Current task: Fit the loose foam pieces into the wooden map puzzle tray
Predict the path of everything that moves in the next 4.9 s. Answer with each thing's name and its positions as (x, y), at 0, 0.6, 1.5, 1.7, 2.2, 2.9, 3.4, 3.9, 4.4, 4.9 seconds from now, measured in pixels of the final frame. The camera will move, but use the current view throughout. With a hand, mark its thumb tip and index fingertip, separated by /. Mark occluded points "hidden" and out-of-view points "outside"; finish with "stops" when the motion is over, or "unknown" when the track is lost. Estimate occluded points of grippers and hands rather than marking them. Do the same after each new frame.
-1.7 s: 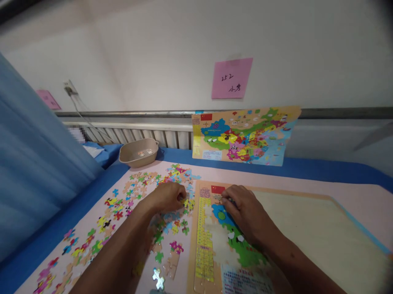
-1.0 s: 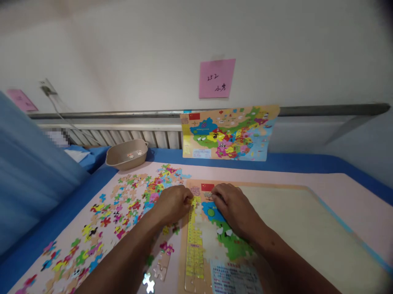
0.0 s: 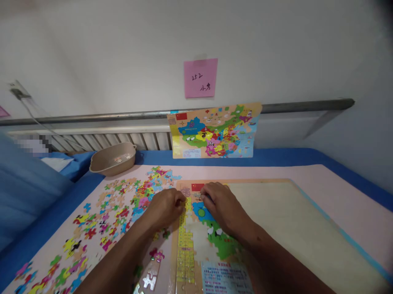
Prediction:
yellow foam puzzle piece: (188, 203) (188, 203) (188, 203) (188, 203) (189, 204) (193, 201) (190, 215) (191, 221) stops
left hand: (177, 207)/(180, 209) (182, 208)/(187, 210) (181, 204)/(185, 211) (179, 203)/(184, 209) (184, 203)/(189, 205) (184, 203)/(189, 205) (172, 199)/(175, 201) (171, 199)/(174, 202) stops
right hand: (204, 196)/(205, 202) (204, 197)/(204, 202) (204, 198)/(205, 203) (204, 198)/(205, 203) (198, 202)/(201, 208) (197, 202)/(198, 205) (201, 215)/(199, 219) (201, 221)/(200, 226) (200, 222)/(200, 230) (198, 222)/(200, 230)

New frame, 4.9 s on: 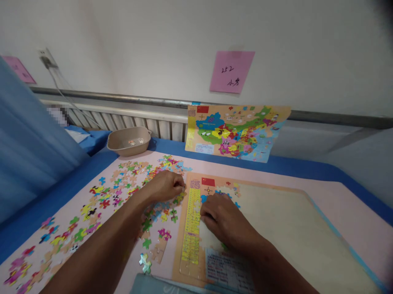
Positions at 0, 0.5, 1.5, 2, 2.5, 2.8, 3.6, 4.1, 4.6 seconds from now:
left hand: (178, 188)/(182, 191) (178, 188)/(182, 192) (172, 192)/(177, 195) (172, 191)/(177, 194) (169, 195)/(178, 195) (170, 195)/(177, 196) (172, 196)/(177, 195) (172, 198)/(177, 198) (175, 197)/(179, 197)
right hand: (206, 214)/(207, 221) (205, 214)/(207, 222) (205, 210)/(208, 220) (203, 219)/(208, 229) (204, 220)/(208, 231) (205, 216)/(208, 225) (208, 205)/(206, 211) (210, 204)/(209, 211) (210, 203)/(208, 207)

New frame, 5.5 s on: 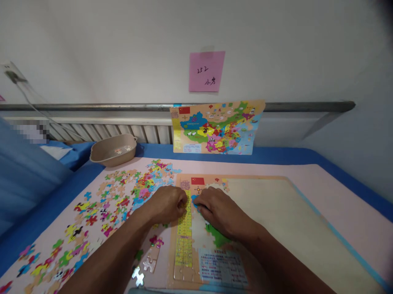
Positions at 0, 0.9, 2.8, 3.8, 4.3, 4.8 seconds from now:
left hand: (178, 207)/(181, 209) (180, 207)/(183, 210) (98, 231)/(100, 243) unknown
right hand: (202, 208)/(202, 213) (199, 209)/(198, 214) outside outside outside outside

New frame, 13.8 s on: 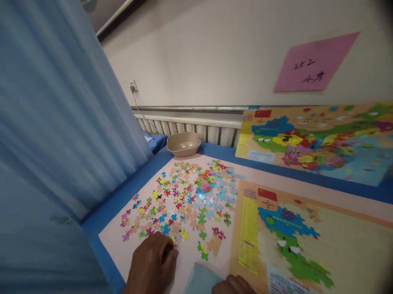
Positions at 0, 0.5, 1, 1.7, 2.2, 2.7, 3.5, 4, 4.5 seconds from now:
left hand: (168, 248)/(170, 254) (170, 247)/(172, 247) (175, 245)/(176, 251) (211, 219)/(212, 227) (196, 215)/(199, 216) (196, 275)/(202, 273) (188, 273)/(192, 281) (184, 255)/(185, 261) (180, 258)/(183, 260)

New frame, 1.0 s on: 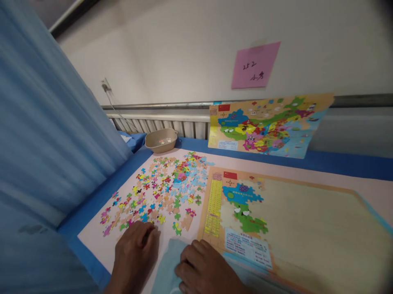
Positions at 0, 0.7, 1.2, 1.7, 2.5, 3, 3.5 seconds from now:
left hand: (153, 228)/(155, 233) (186, 202)/(187, 208) (171, 200)/(175, 201) (169, 246)/(175, 244) (164, 247)/(168, 253) (161, 235)/(163, 239) (159, 238)/(162, 239)
right hand: (175, 280)/(180, 271) (174, 267)/(182, 271) (172, 278)/(181, 273) (174, 283)/(182, 279) unknown

